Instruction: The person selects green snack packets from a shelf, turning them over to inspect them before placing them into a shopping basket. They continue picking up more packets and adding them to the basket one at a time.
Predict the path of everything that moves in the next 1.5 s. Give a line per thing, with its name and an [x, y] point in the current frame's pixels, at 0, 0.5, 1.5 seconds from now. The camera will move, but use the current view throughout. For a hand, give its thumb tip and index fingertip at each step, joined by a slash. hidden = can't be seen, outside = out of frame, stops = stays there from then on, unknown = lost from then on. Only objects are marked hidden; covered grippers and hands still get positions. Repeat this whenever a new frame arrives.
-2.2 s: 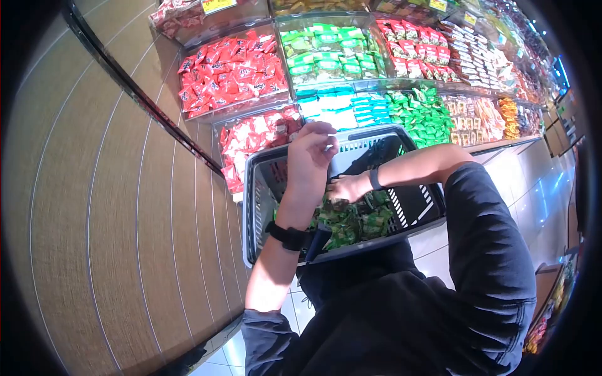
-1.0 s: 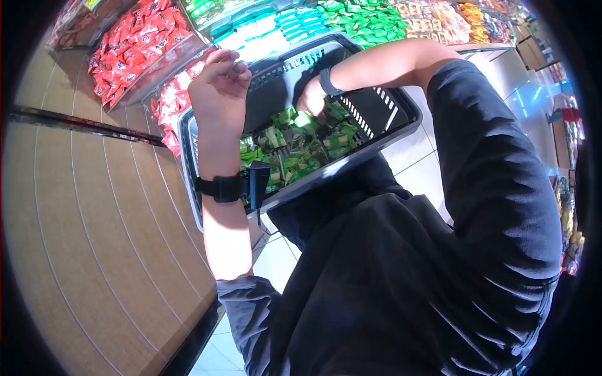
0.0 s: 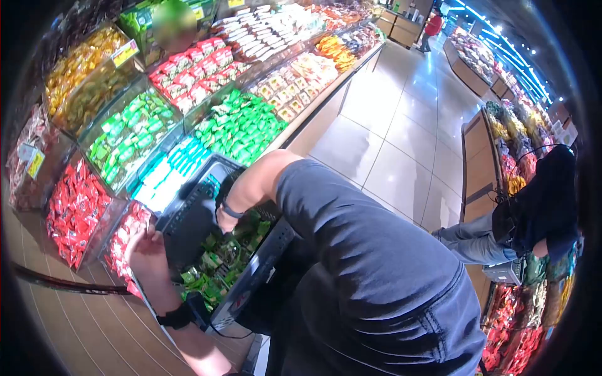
bunch of green snack packets: [226, 235] [165, 208] [163, 216]
left hand: [140, 233]/[139, 225] [146, 212]/[153, 198] [166, 230]/[158, 214]
right hand: [237, 219]/[224, 224] [170, 219]/[172, 212] [163, 209]/[158, 208]

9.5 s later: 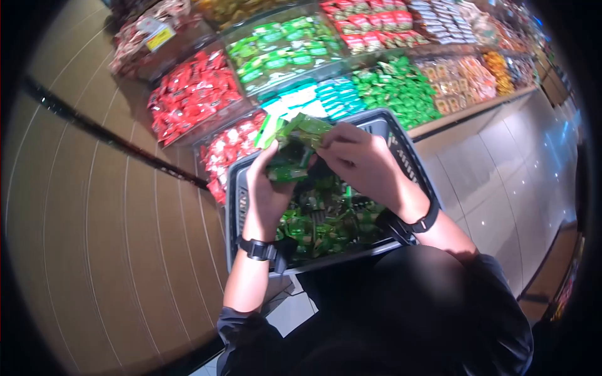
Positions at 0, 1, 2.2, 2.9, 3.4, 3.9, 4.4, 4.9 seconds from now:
bunch of green snack packets: [285, 150] [275, 151] [265, 147] [272, 145] [262, 149] stops
green snack packet: [309, 133] [299, 140] [294, 148] [256, 25] [254, 36] [255, 39] [250, 37] [250, 40]
left hand: [272, 145]/[288, 133] [248, 139]/[268, 118] [260, 147]/[266, 123] [264, 142]/[268, 128] [255, 147]/[261, 138] [254, 146]/[260, 131] stops
right hand: [330, 156]/[331, 152] [338, 133]/[333, 133] [314, 178]/[318, 174] [275, 25]/[284, 27] [250, 31]/[255, 27] [252, 30]/[255, 28] [242, 42]/[249, 32] [241, 35]/[246, 30]

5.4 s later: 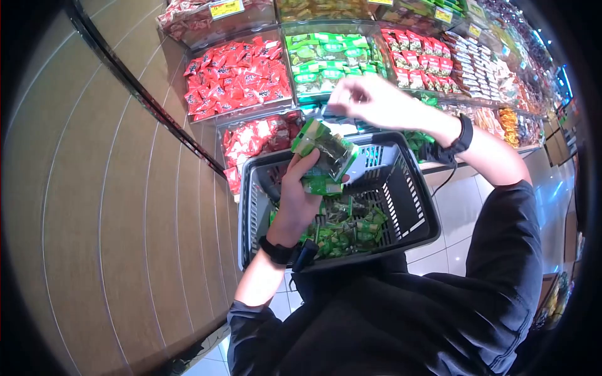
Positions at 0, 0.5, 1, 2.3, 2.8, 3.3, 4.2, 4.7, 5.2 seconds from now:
right hand: [337, 105]/[338, 100] [291, 47]/[302, 27] [295, 56]/[301, 41] [310, 58]/[303, 46] [301, 41]/[308, 44] [298, 43]/[304, 35] [301, 44]/[296, 44] [302, 41]/[297, 42] [307, 41]/[295, 43]

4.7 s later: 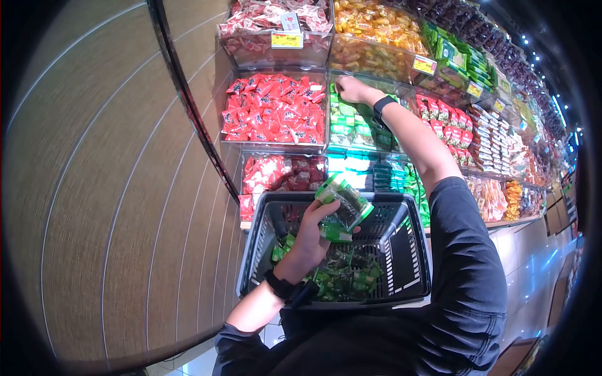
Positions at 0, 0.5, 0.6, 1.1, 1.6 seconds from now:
bunch of green snack packets: [343, 206] [343, 206] [342, 206] [339, 204] [359, 213]
left hand: [335, 203]/[343, 190] [337, 204]/[344, 190] [337, 203]/[343, 190] [333, 201]/[337, 182] [354, 212]/[359, 197]
right hand: [344, 91]/[339, 90] [349, 93]/[337, 91] [349, 95]/[336, 94] [356, 85]/[344, 80] [380, 220]/[388, 213]

